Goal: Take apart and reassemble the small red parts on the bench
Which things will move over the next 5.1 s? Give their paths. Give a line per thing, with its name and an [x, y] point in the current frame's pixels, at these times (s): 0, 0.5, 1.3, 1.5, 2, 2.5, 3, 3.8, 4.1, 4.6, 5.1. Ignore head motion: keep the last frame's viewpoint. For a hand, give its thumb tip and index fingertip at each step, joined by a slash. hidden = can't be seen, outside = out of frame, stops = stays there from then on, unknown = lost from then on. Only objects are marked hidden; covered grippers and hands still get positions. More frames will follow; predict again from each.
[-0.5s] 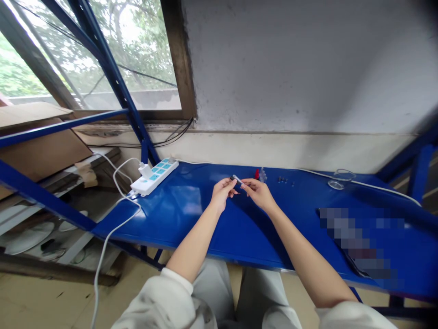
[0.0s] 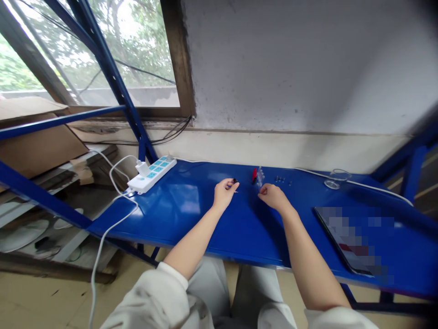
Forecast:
black pen grip with refill: [234, 181] [252, 183] [254, 182] [252, 182] [233, 181] [234, 181] [236, 182] [238, 184] [237, 183] [236, 183] [225, 179]
clear pen barrel: [260, 190] [261, 187] [261, 186] [261, 186] [249, 184] [247, 184] [246, 185] [246, 187] [245, 186] [244, 186] [229, 178]
left hand: [239, 184]/[237, 182] [258, 186]/[255, 187] [256, 188]/[260, 183] [250, 183]/[252, 183] [237, 180]/[236, 179] [238, 181]/[237, 181] [238, 181]/[238, 179] [242, 183]/[244, 182] [240, 182]/[241, 180] [240, 182]/[241, 182] [233, 180]/[232, 180]
right hand: [260, 195]/[260, 193] [262, 190]/[263, 188] [260, 189]/[261, 189] [261, 189]/[263, 190] [249, 189]/[251, 191] [248, 190]/[250, 192] [248, 191]/[250, 193] [248, 189]/[247, 189] [248, 188]/[246, 188] [247, 188]/[245, 190] [245, 187]/[243, 185]

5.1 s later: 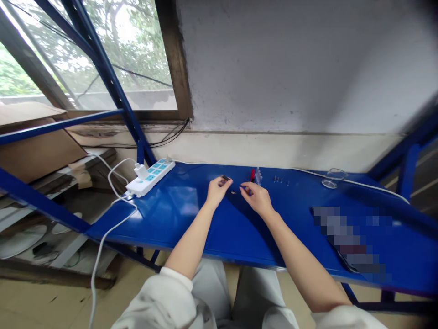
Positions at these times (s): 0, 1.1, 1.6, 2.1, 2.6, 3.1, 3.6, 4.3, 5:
black pen grip with refill: [223, 181] hidden [206, 181] stops
clear pen barrel: [227, 179] hidden [206, 176] stops
black pen grip with refill: [252, 180] [252, 180] [251, 181] [249, 181] [236, 184] [235, 185] [234, 184] [238, 185] [242, 189]
clear pen barrel: hidden [258, 182] [258, 182] [259, 183] [259, 185] [246, 188] stops
left hand: [231, 181]/[230, 181] [215, 177]/[205, 171] [254, 192]/[257, 176] [248, 184]/[248, 183] [237, 187]/[236, 185] [237, 186]/[236, 184] [236, 185]/[236, 183] [241, 187]/[241, 179] [243, 194]/[245, 177]
right hand: [243, 188]/[241, 186] [264, 188]/[264, 190] [260, 190]/[261, 188] [259, 187]/[261, 186] [259, 185]/[259, 186] [246, 191]/[246, 193] [245, 192]/[246, 195] [246, 193]/[246, 195] [248, 187]/[249, 190]

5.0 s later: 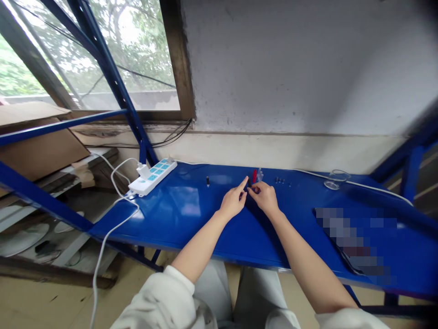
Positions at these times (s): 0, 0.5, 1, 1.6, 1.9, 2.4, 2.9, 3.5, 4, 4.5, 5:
black pen grip with refill: [244, 189] [245, 189] [243, 187] [242, 190] [227, 172] [213, 181] stops
clear pen barrel: [249, 187] [249, 187] [249, 190] [247, 192] [222, 170] hidden hidden hidden [211, 175] stops
red pen grip with refill: [255, 179] [255, 179] [255, 179] [255, 179] [255, 179] [255, 179] [255, 179] [255, 179] [255, 179] [254, 179] [242, 186]
left hand: [245, 194]/[248, 177] [246, 194]/[248, 178] [244, 189]/[245, 186] [241, 189]/[242, 189] [227, 172]/[228, 172] [213, 174]/[214, 178] [211, 176]/[213, 178] [212, 176]/[211, 175] [247, 187]/[251, 174] [252, 180]/[254, 178] [241, 186]/[241, 185]
right hand: [250, 188]/[251, 190] [249, 187]/[252, 190] [249, 191]/[248, 192] [248, 193]/[248, 195] [244, 192]/[243, 188] [246, 192]/[243, 189] [247, 191]/[244, 190] [249, 190]/[246, 189] [256, 190]/[258, 183] stops

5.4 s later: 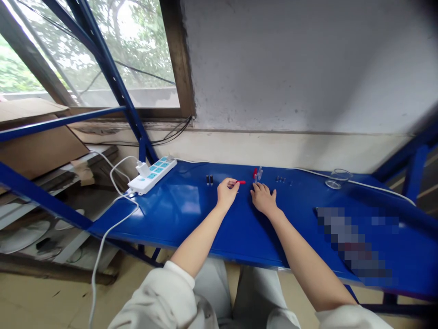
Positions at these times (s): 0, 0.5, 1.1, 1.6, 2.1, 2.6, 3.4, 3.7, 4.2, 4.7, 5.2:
red pen grip with refill: [240, 182] [239, 181] [240, 181] [248, 184] [250, 184] [221, 176] [216, 180] stops
clear pen barrel: [259, 179] [251, 181] [252, 180] [254, 184] [245, 181] [220, 168] [216, 173] stops
left hand: [239, 183]/[238, 182] [236, 182]/[235, 181] [237, 181]/[237, 179] [244, 184]/[244, 183] [248, 183]/[249, 182] [221, 174]/[221, 174] [215, 177]/[216, 176] [214, 176]/[216, 177] [231, 167]/[236, 163] [250, 182]/[257, 168] [252, 176]/[252, 176]
right hand: [253, 190]/[253, 184] [256, 180]/[254, 180] [259, 179]/[258, 180] [254, 180]/[253, 180] [253, 191]/[250, 178] [251, 191]/[248, 179] [251, 191]/[247, 180] [251, 191]/[247, 179] [257, 190]/[258, 179] stops

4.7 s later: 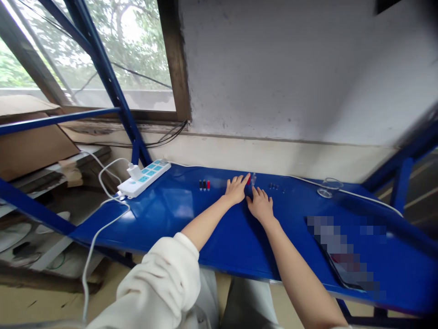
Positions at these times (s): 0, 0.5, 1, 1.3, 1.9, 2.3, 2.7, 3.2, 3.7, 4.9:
red pen grip with refill: [248, 180] [247, 181] [237, 189] [236, 189] [234, 188] [232, 188] [234, 187] [242, 187] [241, 192] [214, 186]
clear pen barrel: [253, 182] [253, 182] [253, 182] [253, 182] [249, 186] [245, 187] [245, 187] [249, 187] [235, 190] [213, 178]
left hand: [243, 188]/[250, 174] [245, 183]/[246, 183] [236, 190]/[235, 190] [236, 190]/[234, 190] [233, 189]/[230, 189] [231, 189]/[230, 188] [231, 188]/[230, 187] [240, 192]/[239, 185] [239, 191]/[239, 188] [213, 183]/[214, 183]
right hand: [249, 197]/[253, 187] [248, 195]/[253, 187] [246, 191]/[250, 185] [245, 190]/[250, 184] [248, 190]/[247, 190] [252, 186]/[251, 187] [253, 185]/[253, 187] [251, 185]/[251, 187] [247, 192]/[243, 185] [243, 196]/[239, 185]

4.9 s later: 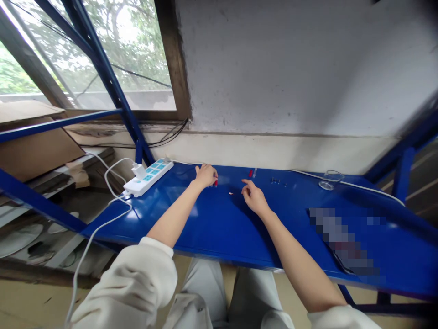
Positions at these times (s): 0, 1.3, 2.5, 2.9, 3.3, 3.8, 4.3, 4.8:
red pen grip with refill: [250, 174] [250, 174] [240, 185] [239, 185] stops
clear pen barrel: [255, 173] [255, 173] [255, 173] [253, 173] [248, 180] [246, 182] [246, 181] [241, 185]
left hand: [216, 179]/[217, 179] [246, 179]/[249, 166] [238, 188]/[239, 187] [237, 187]/[238, 186] [234, 185]/[233, 183] [233, 184]/[231, 183] [234, 184]/[234, 182] [235, 182]/[234, 179]
right hand: [246, 191]/[241, 180] [253, 190]/[253, 185] [248, 184]/[252, 178] [248, 182]/[250, 177] [254, 179]/[253, 178] [251, 179]/[251, 181] [252, 180]/[251, 181] [239, 187]/[239, 185]

